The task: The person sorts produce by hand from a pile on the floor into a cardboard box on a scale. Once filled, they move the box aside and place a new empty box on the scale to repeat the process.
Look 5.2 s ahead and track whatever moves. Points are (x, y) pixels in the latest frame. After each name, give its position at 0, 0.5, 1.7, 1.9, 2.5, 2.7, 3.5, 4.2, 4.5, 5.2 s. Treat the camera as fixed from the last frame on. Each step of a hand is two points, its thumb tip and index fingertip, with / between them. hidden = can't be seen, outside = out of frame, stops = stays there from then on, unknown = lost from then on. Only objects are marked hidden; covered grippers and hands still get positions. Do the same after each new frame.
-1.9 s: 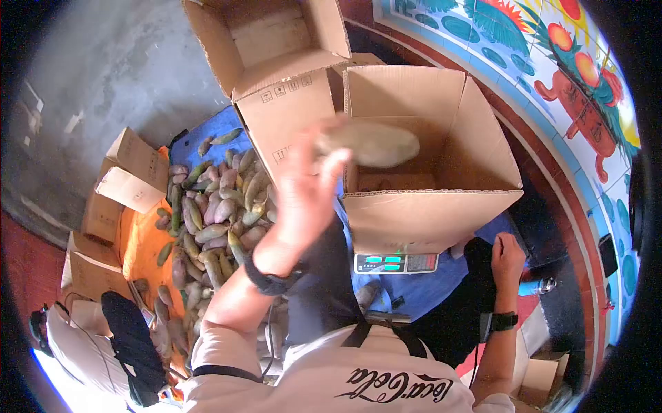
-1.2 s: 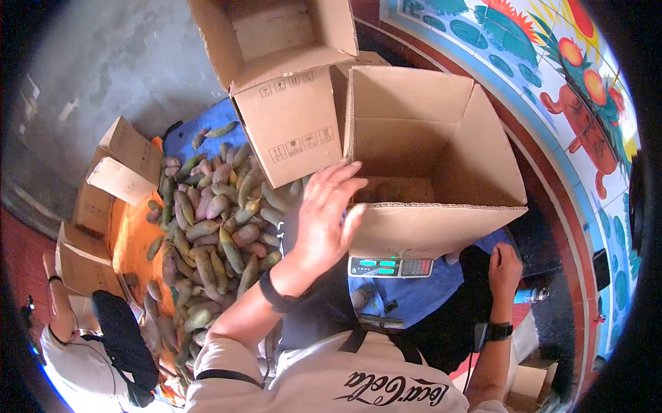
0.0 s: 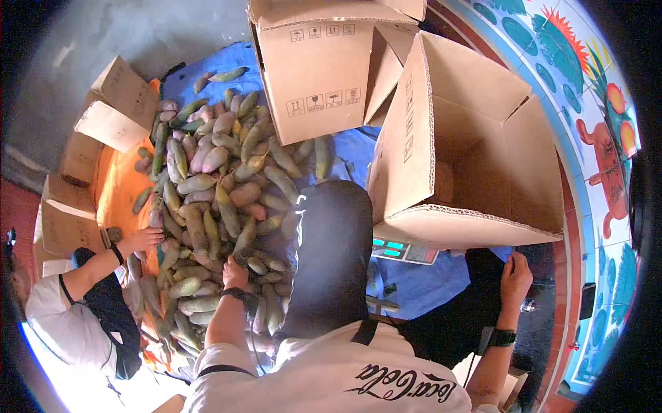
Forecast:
long dark green fruit: (245, 241) (247, 242) (413, 121) (450, 141) (429, 175) hidden hidden hidden hidden (422, 158)
left hand: (245, 270)/(232, 257) (250, 277)/(236, 270) (379, 182)/(363, 137) (433, 181)/(433, 116) (459, 204)/(468, 166) (457, 210)/(459, 176) (297, 198)/(293, 185) (247, 288)/(240, 281) (244, 289)/(235, 280) (252, 265)/(241, 256)

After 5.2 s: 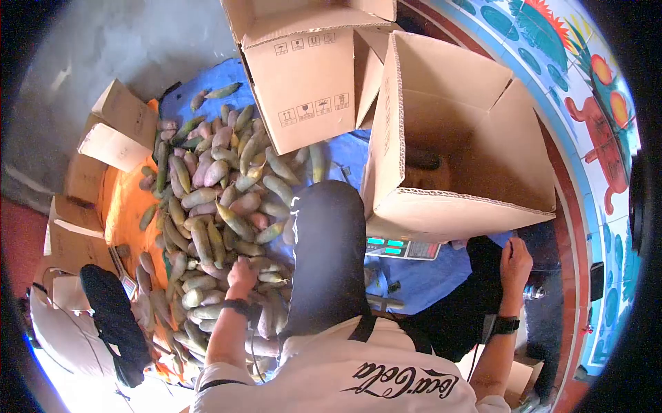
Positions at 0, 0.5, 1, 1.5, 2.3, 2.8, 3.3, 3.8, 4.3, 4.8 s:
gray-green oblong fruit: (259, 265) (330, 139) (428, 141) hidden hidden hidden hidden hidden hidden hidden
plump purple fruit with a yellow-green tip: hidden hidden hidden hidden hidden hidden (400, 272) (568, 188) (441, 203) hidden
left hand: (255, 271)/(245, 263) (315, 158)/(291, 121) (409, 153)/(419, 110) (362, 194)/(360, 164) (307, 225)/(290, 202) (301, 226)/(290, 203) (312, 222)/(300, 202) (318, 220)/(307, 203) (306, 224)/(297, 207) (313, 222)/(304, 205)
right hand: (510, 243)/(511, 241) (513, 245)/(515, 245) (519, 254)/(521, 252) (498, 267)/(499, 264) (371, 270)/(371, 269) (370, 272)/(367, 270) (410, 285)/(408, 253) (581, 221)/(594, 198) (541, 202)/(542, 190) (477, 232)/(488, 214)

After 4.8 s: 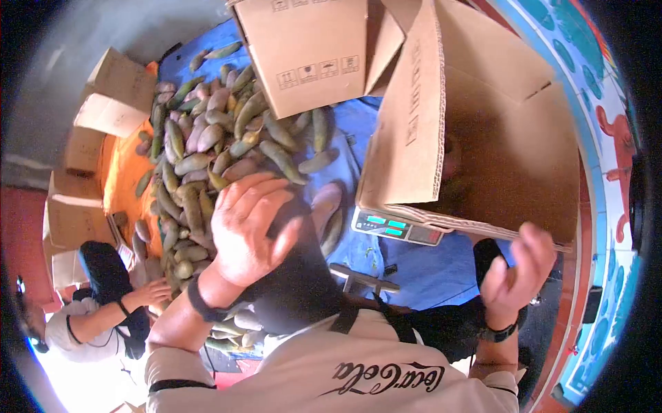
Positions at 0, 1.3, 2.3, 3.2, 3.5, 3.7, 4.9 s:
long olive-green fruit: hidden (233, 274) (235, 103) hidden hidden hidden hidden
left hand: (294, 217)/(284, 196) (236, 287)/(234, 275) (157, 181)/(109, 135) (219, 204)/(218, 202) (223, 257)/(217, 251) (223, 269)/(218, 262) (265, 277)/(261, 268)
right hand: (490, 254)/(509, 236) (485, 235)/(512, 215) (482, 244)/(509, 230) (480, 243)/(507, 226) (483, 238)/(509, 219) (452, 268)/(481, 244) outside

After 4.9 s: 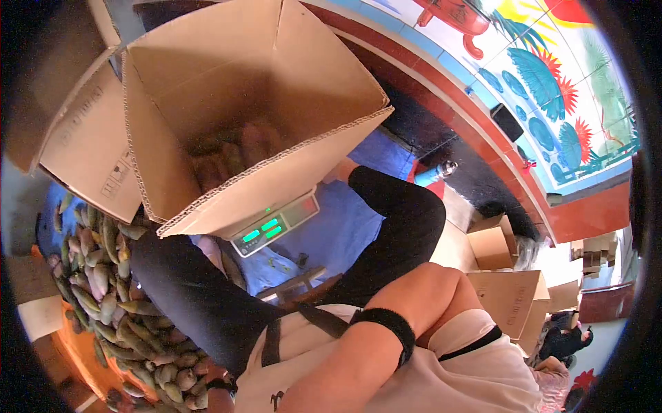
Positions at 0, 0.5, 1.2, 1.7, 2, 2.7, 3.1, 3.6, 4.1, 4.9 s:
plump pinkish-purple fruit: hidden (185, 340) (109, 186) hidden hidden hidden hidden hidden hidden hidden
long gray-green fruit: hidden hidden hidden hidden hidden hidden hidden hidden (226, 332) (96, 306)
left hand: (226, 348)/(219, 344) (188, 340)/(171, 334) (138, 228)/(63, 200) (141, 254)/(113, 234) (162, 301)/(151, 295) (227, 341)/(216, 337) (231, 337)/(214, 336) (231, 340)/(213, 334) (237, 345)/(230, 345) (106, 329)/(86, 328)

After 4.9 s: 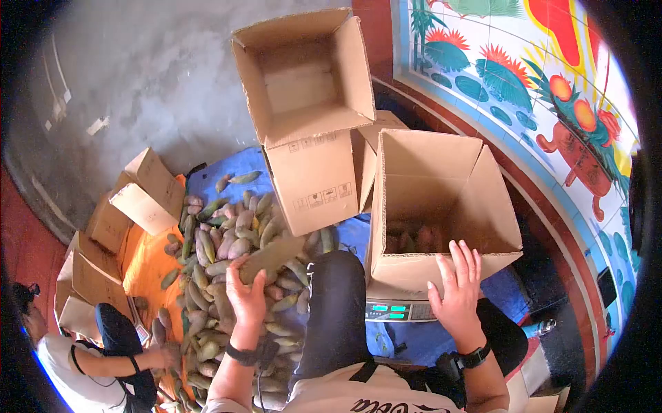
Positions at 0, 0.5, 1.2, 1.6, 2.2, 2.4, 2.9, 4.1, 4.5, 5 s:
long gray-green fruit: (271, 258) (385, 275) (486, 226) hidden hidden hidden hidden hidden hidden hidden
left hand: (263, 274)/(246, 260) (337, 290)/(323, 255) (358, 263)/(336, 226) (336, 275)/(318, 245) (353, 308)/(349, 275) (335, 316)/(334, 284) (333, 309)/(332, 279) (355, 308)/(352, 278) (343, 311)/(337, 282) (351, 317)/(341, 287)
right hand: (436, 284)/(442, 255) (431, 307)/(454, 278) (495, 255)/(512, 232) (464, 267)/(477, 247) (458, 269)/(478, 242) (460, 269)/(479, 243) (462, 267)/(479, 241) (508, 291)/(519, 273) (498, 279)/(500, 266) (484, 280)/(486, 271)

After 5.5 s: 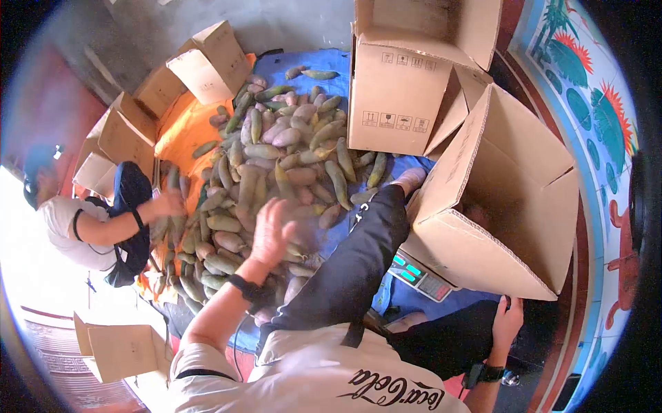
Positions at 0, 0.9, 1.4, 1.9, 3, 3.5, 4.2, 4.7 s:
yellowish-green oblong fruit: hidden (253, 259) (253, 260) (279, 242) (467, 195) hidden hidden hidden
left hand: (293, 227)/(284, 202) (258, 279)/(253, 267) (246, 274)/(243, 263) (274, 241)/(265, 232) (464, 199)/(474, 170) (476, 215)/(489, 201) (473, 221)/(487, 203) (439, 207)/(443, 167)
right hand: (506, 299)/(513, 290) (509, 300)/(513, 294) (509, 301)/(514, 295) (506, 301)/(513, 293) (505, 309)/(506, 308) (506, 303)/(513, 300) stops

